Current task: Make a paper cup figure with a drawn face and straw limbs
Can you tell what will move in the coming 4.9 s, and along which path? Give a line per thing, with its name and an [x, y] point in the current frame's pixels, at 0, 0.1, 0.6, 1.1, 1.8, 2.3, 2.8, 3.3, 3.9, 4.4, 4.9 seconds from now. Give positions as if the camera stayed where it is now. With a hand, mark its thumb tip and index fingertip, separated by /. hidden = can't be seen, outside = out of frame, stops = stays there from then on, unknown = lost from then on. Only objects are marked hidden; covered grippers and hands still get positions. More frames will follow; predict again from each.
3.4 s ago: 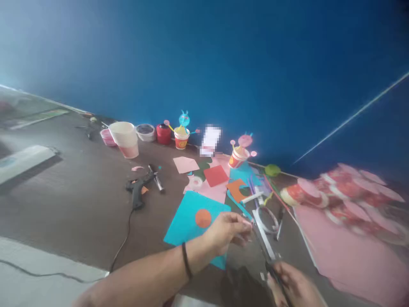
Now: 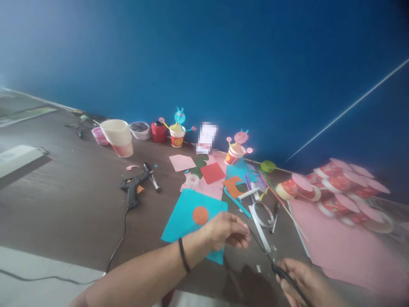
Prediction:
right hand: [271, 275]/[281, 284] [271, 278]/[283, 285] [271, 279]/[287, 286] [264, 272]/[279, 284] [264, 273]/[272, 285] [261, 272]/[274, 286] [263, 274]/[276, 287] [267, 282]/[281, 291] [269, 286]/[283, 291] unknown

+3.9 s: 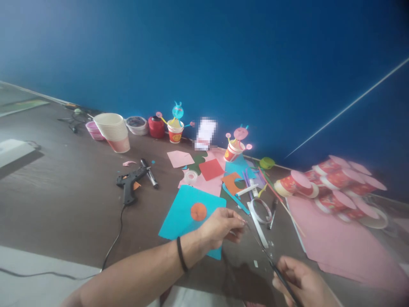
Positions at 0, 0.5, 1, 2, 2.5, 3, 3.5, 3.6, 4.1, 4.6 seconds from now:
black-handled scissors: [272, 263] [272, 263] [272, 263] [272, 262] [271, 261] [268, 260] [266, 259] [266, 259] [266, 260] [268, 231]
small pink paper cutout: [245, 223] [245, 223] [246, 223] [246, 221] [244, 218] [243, 217] [242, 215] [242, 215] [241, 216] [250, 232]
left hand: [247, 224]/[242, 225] [247, 225]/[242, 226] [247, 224]/[242, 225] [250, 224]/[244, 224] [250, 221]/[244, 224] [246, 218]/[242, 220] [245, 217]/[244, 219] [244, 217]/[243, 219] [245, 217]/[242, 220] [251, 235]/[247, 239]

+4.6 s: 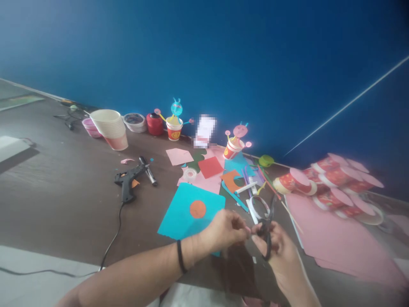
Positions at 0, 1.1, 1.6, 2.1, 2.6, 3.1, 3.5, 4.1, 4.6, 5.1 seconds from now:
black-handled scissors: [267, 229] [262, 221] [256, 243] [254, 241] [254, 241] [260, 237] [267, 243] stops
small pink paper cutout: [249, 229] [244, 217] [245, 220] [245, 219] [244, 219] [243, 216] [241, 211] [221, 228] [195, 215] [189, 209]
left hand: [250, 232]/[246, 236] [248, 217]/[243, 220] [250, 220]/[241, 222] [249, 219]/[241, 223] [250, 219]/[241, 223] [249, 217]/[239, 220] [248, 213]/[237, 215] [225, 229]/[214, 231] [197, 213]/[194, 220] [187, 206]/[187, 212]
right hand: [251, 233]/[257, 228] [246, 219]/[252, 219] [253, 249]/[254, 251] [251, 248]/[253, 249] [252, 248]/[254, 252] [259, 242]/[259, 246] [271, 253]/[274, 247] [227, 228]/[224, 232] [206, 207]/[205, 214] [201, 203]/[201, 208]

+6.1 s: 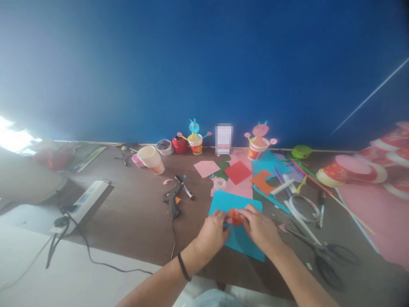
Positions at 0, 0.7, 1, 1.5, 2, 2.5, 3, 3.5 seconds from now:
left hand: [227, 227]/[230, 221] [229, 220]/[228, 224] [230, 222]/[227, 222] [230, 223]/[228, 222] [228, 218]/[228, 224] [225, 211]/[226, 216] [233, 213]/[233, 222] [235, 218]/[233, 224]

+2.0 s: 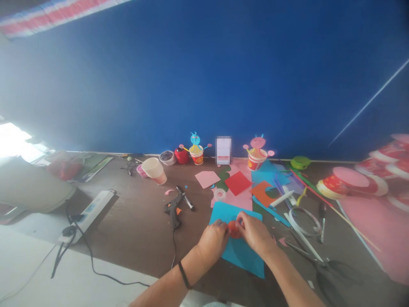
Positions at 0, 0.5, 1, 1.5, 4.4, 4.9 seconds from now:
black-handled scissors: [321, 265] [321, 265] [321, 265] [321, 265] [292, 273] [285, 275]
small pink paper cutout: [229, 229] [227, 225] [229, 228] [233, 231] [254, 231] [267, 236]
left hand: [228, 231]/[228, 236] [225, 223]/[226, 228] [232, 226]/[232, 235] [234, 231]/[232, 237] [259, 229]/[249, 234] [270, 237]/[262, 239]
right hand: [239, 223]/[237, 224] [237, 224]/[238, 229] [234, 227]/[238, 231] [236, 227]/[236, 229] [292, 284]/[290, 287] [289, 284]/[284, 289]

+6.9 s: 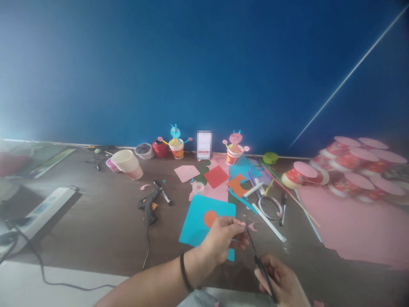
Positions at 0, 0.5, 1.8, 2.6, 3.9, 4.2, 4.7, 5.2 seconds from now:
black-handled scissors: [258, 260] [261, 262] [266, 264] [268, 266] [267, 267] [267, 268] [269, 271] [270, 272]
right hand: [251, 268]/[260, 277] [253, 267]/[268, 281] [260, 270]/[277, 283] [262, 272]/[278, 284] [260, 273]/[278, 284] [261, 276]/[278, 288] [264, 277]/[280, 290] [263, 279]/[282, 290]

